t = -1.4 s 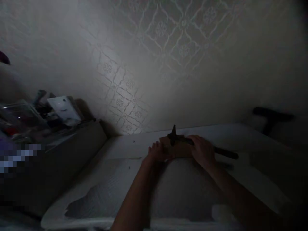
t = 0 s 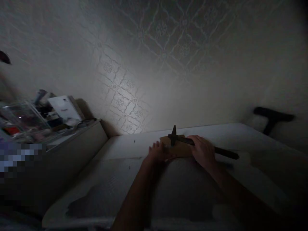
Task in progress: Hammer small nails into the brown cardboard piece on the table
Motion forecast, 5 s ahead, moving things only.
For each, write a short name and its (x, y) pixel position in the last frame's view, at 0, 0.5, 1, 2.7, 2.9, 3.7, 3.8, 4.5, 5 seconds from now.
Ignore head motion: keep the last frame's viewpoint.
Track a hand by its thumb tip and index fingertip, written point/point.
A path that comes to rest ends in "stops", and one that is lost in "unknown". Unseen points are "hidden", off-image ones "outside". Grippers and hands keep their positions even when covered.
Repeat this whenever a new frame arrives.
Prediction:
dark long-handled hammer: (200, 144) (200, 144) (200, 144) (210, 154) stops
right hand: (192, 144)/(187, 140) (192, 144)/(187, 139) (192, 144)/(187, 139) (188, 152)/(186, 147) (182, 153)/(180, 148) stops

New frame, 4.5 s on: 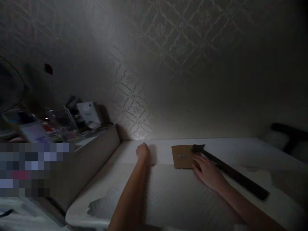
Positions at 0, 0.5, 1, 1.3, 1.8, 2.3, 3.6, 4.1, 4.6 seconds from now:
dark long-handled hammer: (227, 169) (227, 169) (227, 169) (227, 169) (227, 169) (227, 169) (220, 160) stops
left hand: (146, 148)/(146, 148) (149, 150)/(150, 149) (184, 151)/(183, 149) (182, 153)/(183, 151) (184, 155)/(185, 153) (184, 156)/(184, 154) unknown
right hand: (194, 165)/(192, 159) (193, 164)/(191, 159) (193, 164)/(191, 159) (194, 164)/(191, 159) (195, 165)/(190, 160) (196, 163)/(191, 158) (209, 156)/(205, 151) stops

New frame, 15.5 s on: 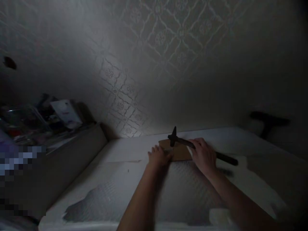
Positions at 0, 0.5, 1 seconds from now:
dark long-handled hammer: (201, 148) (202, 149) (209, 147)
right hand: (194, 148)/(188, 142) (193, 147)/(189, 142) (201, 143)/(200, 139)

